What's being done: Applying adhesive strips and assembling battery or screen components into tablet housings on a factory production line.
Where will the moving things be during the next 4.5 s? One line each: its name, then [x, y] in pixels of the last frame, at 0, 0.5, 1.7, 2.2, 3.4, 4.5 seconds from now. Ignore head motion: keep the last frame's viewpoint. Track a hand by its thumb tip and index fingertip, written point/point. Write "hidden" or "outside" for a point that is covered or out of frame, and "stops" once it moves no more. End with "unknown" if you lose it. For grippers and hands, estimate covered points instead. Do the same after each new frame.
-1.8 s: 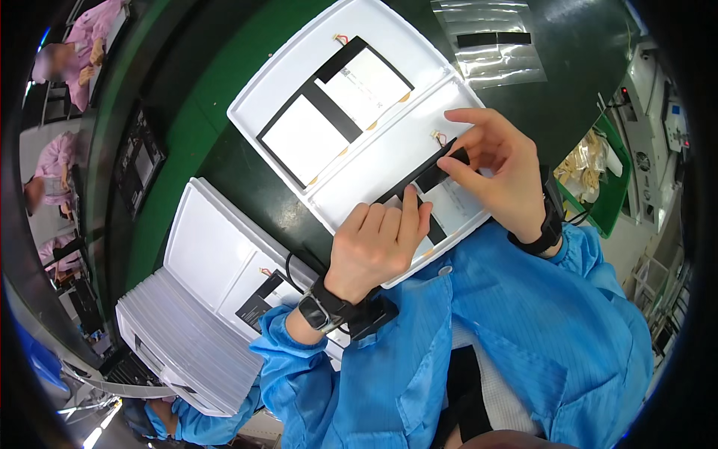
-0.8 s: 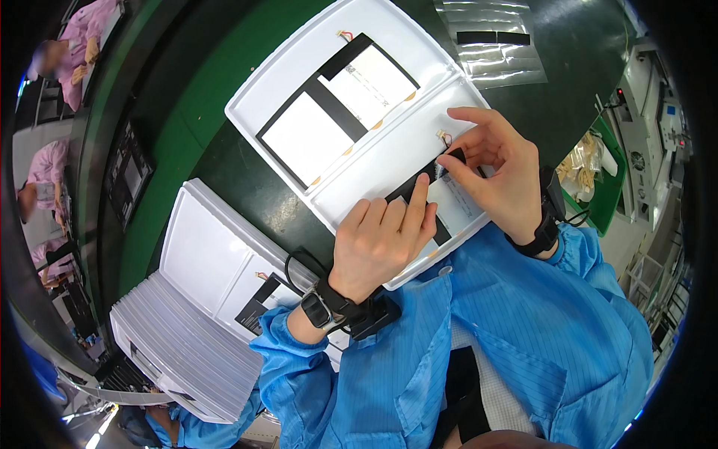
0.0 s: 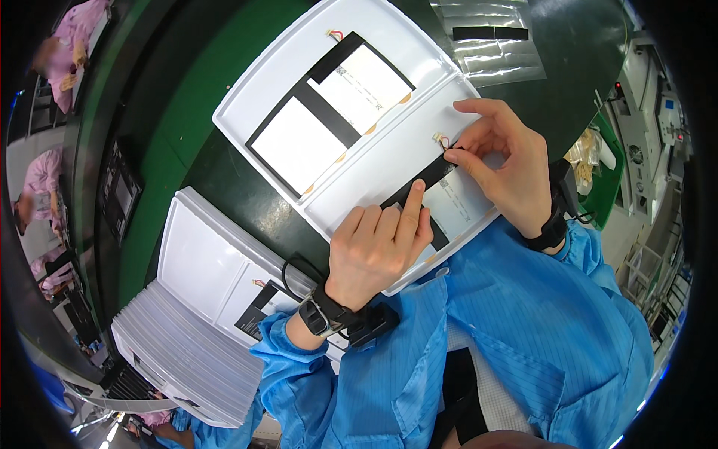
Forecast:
white tray with two batteries: [370, 143] [370, 143] [240, 217] [186, 365] [186, 355] [168, 393]
black adhesive strip: [436, 169] [441, 171] [317, 267] hidden hidden hidden
black battery with white label: [261, 312] [261, 312] [261, 312] [261, 312] [261, 312] [234, 308]
right hand: [454, 154]/[461, 111] [452, 145]/[465, 66] [472, 247]/[391, 46] [359, 279]/[284, 253] [390, 235]/[373, 228] [347, 213]/[305, 210]

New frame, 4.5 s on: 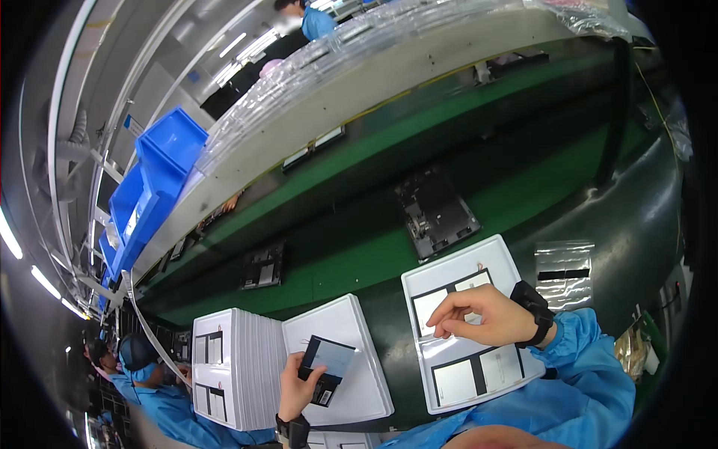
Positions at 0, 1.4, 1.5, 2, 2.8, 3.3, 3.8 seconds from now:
black battery with white label: [325, 368] [426, 246] [424, 244] [424, 252] [392, 259] [382, 248] [411, 256]
brown backing paper: hidden hidden hidden [432, 249] [412, 257] [420, 266] [439, 270]
left hand: [326, 368]/[308, 356] [406, 233]/[407, 229] [409, 232]/[408, 222] [427, 254]/[421, 221] [388, 242]/[383, 223] [352, 237]/[384, 214] [393, 235]/[406, 218]
right hand: [446, 329]/[432, 324] [444, 248]/[443, 236] [445, 246]/[443, 233] [440, 255]/[437, 238] [421, 285]/[420, 278] [449, 271]/[443, 262] [455, 283]/[450, 276]

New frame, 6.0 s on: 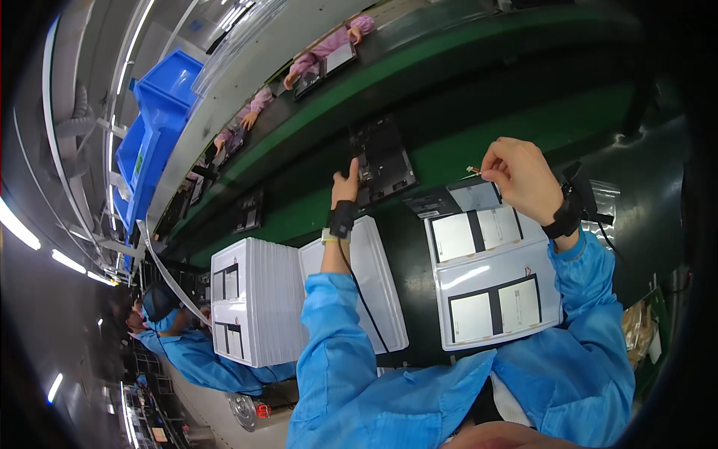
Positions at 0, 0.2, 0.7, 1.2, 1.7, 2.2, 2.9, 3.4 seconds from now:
black battery with white label: [452, 200] [445, 203] [465, 192] [535, 130] [535, 99] [495, 100] [456, 146] [450, 146]
black tablet housing: [381, 159] [380, 167] [405, 128] [464, 125] [476, 134] [469, 132] [459, 143] [447, 142]
left hand: [366, 160]/[347, 169] [375, 171]/[363, 182] [382, 124]/[375, 123] [449, 113]/[446, 102] [485, 147]/[471, 136] [471, 144]/[465, 142] [435, 178]/[423, 127] [432, 176]/[427, 134]
right hand: [495, 172]/[498, 170] [492, 175]/[496, 173] [493, 176]/[495, 173] [555, 119]/[556, 117] [563, 81]/[563, 77] [522, 78]/[520, 75] [473, 115]/[474, 113] [475, 159]/[469, 120]

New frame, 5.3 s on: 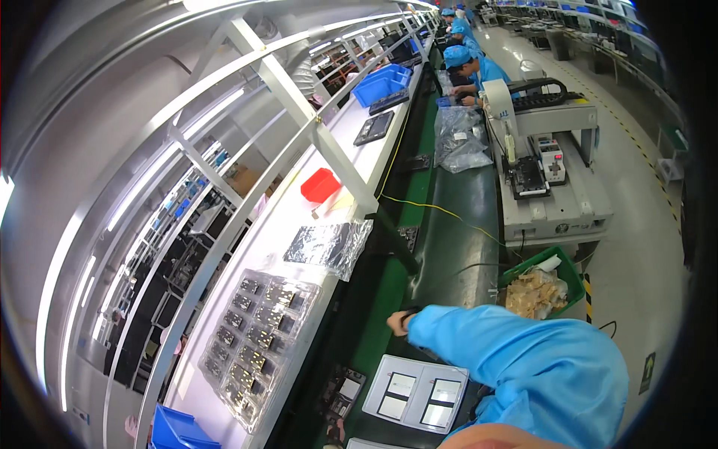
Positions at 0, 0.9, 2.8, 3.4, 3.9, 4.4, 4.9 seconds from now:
left hand: [339, 422]/[332, 421] outside unknown
right hand: [403, 336]/[404, 339] [552, 357]/[554, 358] unknown

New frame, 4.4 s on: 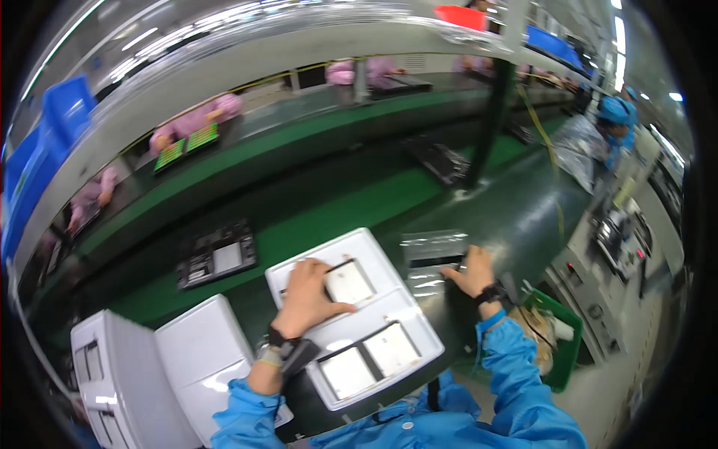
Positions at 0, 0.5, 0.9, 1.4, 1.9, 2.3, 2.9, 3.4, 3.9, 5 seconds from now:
clear plastic liner sheet: [434, 262] [421, 255] [415, 247] [410, 245] [414, 241] [414, 236] [423, 242] [430, 235] [432, 237] [400, 225]
black adhesive strip: hidden hidden hidden hidden hidden hidden hidden [418, 235] [400, 249] [392, 252]
left hand: [353, 309]/[331, 270] [418, 273]/[412, 246] [411, 273]/[403, 248] [404, 277]/[397, 249] [396, 265]/[395, 250] [404, 262]/[403, 252] [423, 252]/[424, 244] [406, 242]/[406, 233] [386, 261]/[387, 250] [383, 260]/[379, 245]
right hand: [448, 266]/[467, 256] [433, 259]/[454, 251] [419, 247]/[429, 246] [425, 242]/[450, 227] [403, 243]/[428, 233] [407, 245]/[419, 237] [429, 248]/[424, 248] [414, 239]/[412, 238] [398, 252]/[397, 246] [402, 255]/[402, 250]

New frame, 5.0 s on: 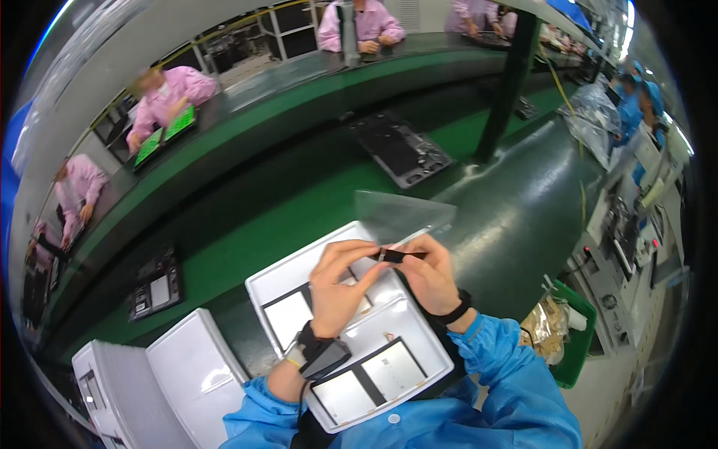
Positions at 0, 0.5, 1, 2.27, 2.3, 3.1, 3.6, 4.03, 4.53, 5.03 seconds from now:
clear plastic liner sheet: [404, 219] [430, 240] [447, 235] [449, 224] stops
black adhesive strip: [395, 256] [395, 256] [332, 267] [336, 279] [335, 279] [341, 278] [342, 279] [349, 274] [356, 266] [354, 270]
left hand: [383, 266]/[378, 249] [377, 252]/[384, 246] [297, 256]/[315, 232] [317, 315]/[317, 295] [317, 315]/[317, 295] [326, 321]/[328, 290] [324, 324]/[333, 293] [327, 320]/[338, 289] [328, 306]/[338, 278] [258, 371]/[249, 352]
right hand: [407, 259]/[407, 252] [410, 264]/[421, 258] [477, 247]/[491, 223] [343, 271]/[341, 247] [344, 272]/[342, 248] [345, 274]/[344, 245] [354, 274]/[347, 243] [375, 261]/[362, 225] [376, 258]/[365, 211] [381, 245]/[364, 218]

